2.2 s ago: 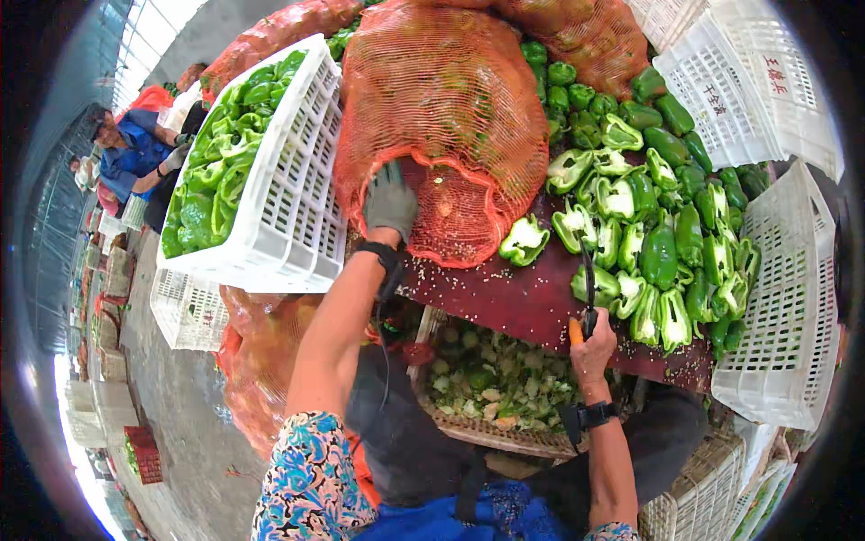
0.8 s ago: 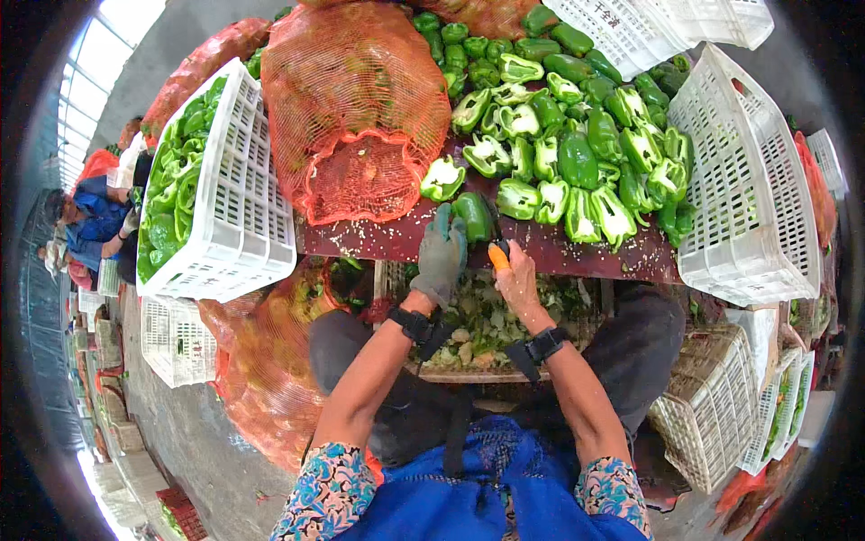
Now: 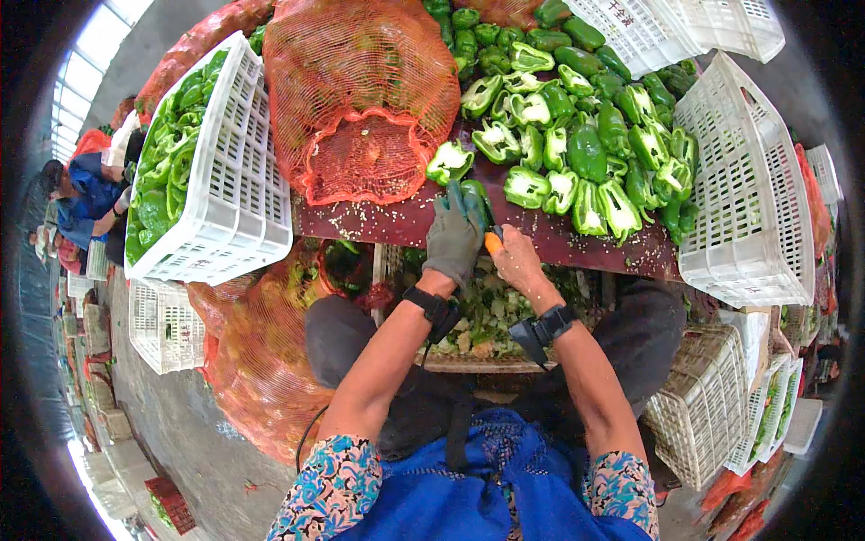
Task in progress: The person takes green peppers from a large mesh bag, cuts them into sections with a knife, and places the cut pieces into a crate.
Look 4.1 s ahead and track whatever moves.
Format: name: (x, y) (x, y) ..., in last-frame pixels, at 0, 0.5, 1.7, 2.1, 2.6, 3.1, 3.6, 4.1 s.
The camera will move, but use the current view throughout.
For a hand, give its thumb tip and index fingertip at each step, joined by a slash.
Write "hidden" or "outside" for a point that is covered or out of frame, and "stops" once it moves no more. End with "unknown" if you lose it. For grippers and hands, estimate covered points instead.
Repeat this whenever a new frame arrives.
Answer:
knife with orange handle: (489, 230) (490, 254) (494, 203) (567, 127) (525, 208) stops
green bell pepper: (473, 203) (475, 203) (463, 210) (539, 110) hidden hidden hidden hidden
left hand: (471, 209)/(455, 186) (472, 208)/(450, 190) (460, 211)/(445, 189) (533, 129)/(521, 111) (367, 147)/(358, 142) (378, 99)/(363, 92) (375, 122)/(349, 99) (386, 113)/(361, 105)
right hand: (493, 248)/(502, 239) (492, 272)/(499, 250) (488, 218)/(503, 214) (555, 144)/(568, 140) (522, 224)/(535, 219) stops

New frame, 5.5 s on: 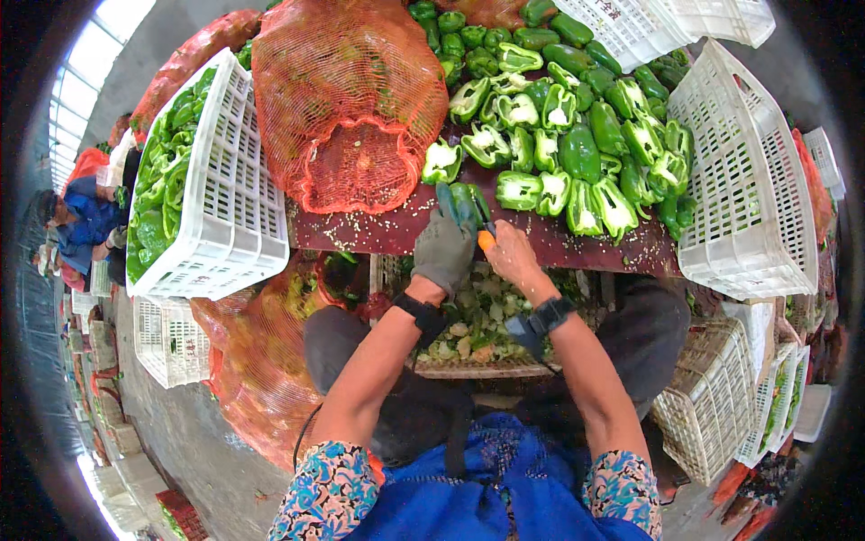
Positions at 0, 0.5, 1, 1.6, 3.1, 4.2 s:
knife with orange handle: (482, 227) (480, 254) (483, 242) (500, 198) (514, 208) (490, 220)
green bell pepper: (468, 206) (463, 204) (443, 213) (437, 207) hidden hidden
large orange mesh bag of peppers: (349, 101) (349, 101) (349, 101) (349, 101) (347, 84) (348, 90)
left hand: (467, 216)/(439, 192) (464, 218)/(436, 185) (415, 209)/(425, 203) (437, 212)/(417, 189) (401, 146)/(389, 120) (358, 144)/(360, 136)
right hand: (485, 243)/(498, 237) (486, 275)/(497, 259) (490, 270)/(491, 262) (495, 219)/(513, 210) (513, 227)/(526, 217) (493, 219)/(501, 206)

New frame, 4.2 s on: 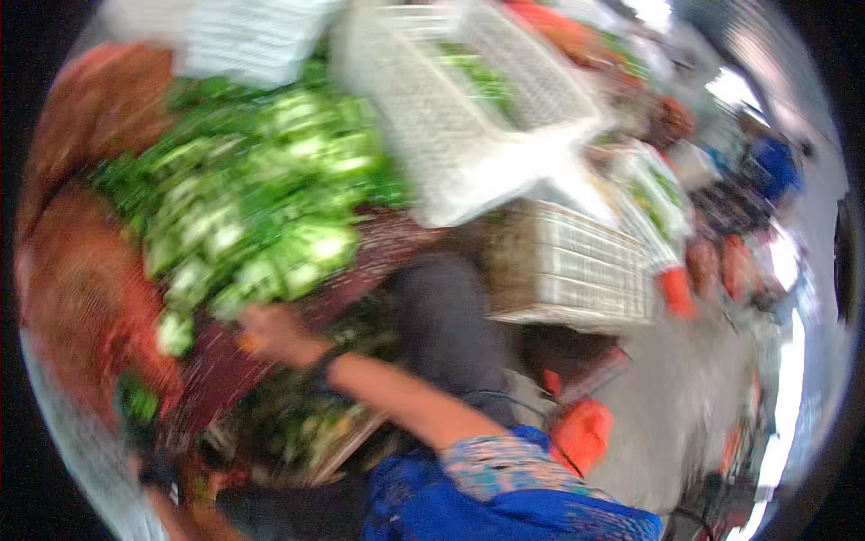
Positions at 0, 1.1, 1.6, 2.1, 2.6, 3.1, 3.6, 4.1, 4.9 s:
knife with orange handle: (243, 335) (279, 342) (283, 349) (307, 364) (261, 356) (239, 347) (288, 364) (274, 348) (282, 350)
green bell pepper: (138, 400) (216, 338) (207, 342) (219, 344) (232, 340) (227, 336) (237, 338) (228, 348) (218, 353)
left hand: (123, 360)/(121, 347) (208, 337)/(193, 327) (200, 345)/(188, 329) (219, 353)/(206, 334) (223, 358)/(202, 351) (227, 351)/(202, 348) (222, 352)/(195, 349) (206, 367)/(204, 356) (205, 371)/(191, 363)
right hand: (244, 332)/(241, 316) (289, 353)/(294, 333) (301, 360)/(306, 355) (310, 370)/(311, 349) (270, 367)/(275, 353) (253, 363)/(260, 346) (298, 373)/(297, 359) (288, 355)/(291, 364) (308, 359)/(300, 345)

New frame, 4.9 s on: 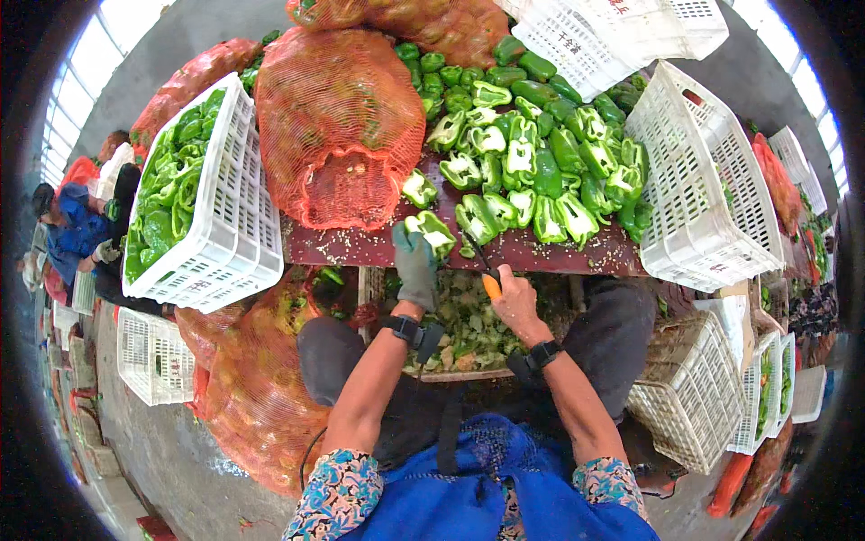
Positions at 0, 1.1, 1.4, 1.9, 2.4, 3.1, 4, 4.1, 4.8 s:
knife with orange handle: (485, 269) (529, 241) (534, 248) (540, 260) (507, 257) (524, 261) (533, 256) (535, 260) (517, 255)
green bell pepper: (432, 233) (476, 220) stops
large orange mesh bag of peppers: (339, 126) (339, 126) (340, 124) (337, 116) (349, 141) (349, 119) (339, 126) stops
left hand: (414, 233)/(404, 220) (380, 184)/(378, 174) (387, 179)/(378, 174) (372, 140)/(370, 113) (338, 172)/(331, 153) (407, 217)/(401, 190) (386, 164)/(381, 161) (383, 163)/(377, 165) (343, 198)/(357, 205)
right hand: (497, 291)/(502, 277) (529, 260)/(528, 260) (533, 263)/(530, 265) (536, 272)/(533, 275) (507, 265)/(518, 260) (512, 278)/(526, 264) (526, 270)/(530, 268) (525, 274)/(531, 269) (511, 274)/(512, 269)

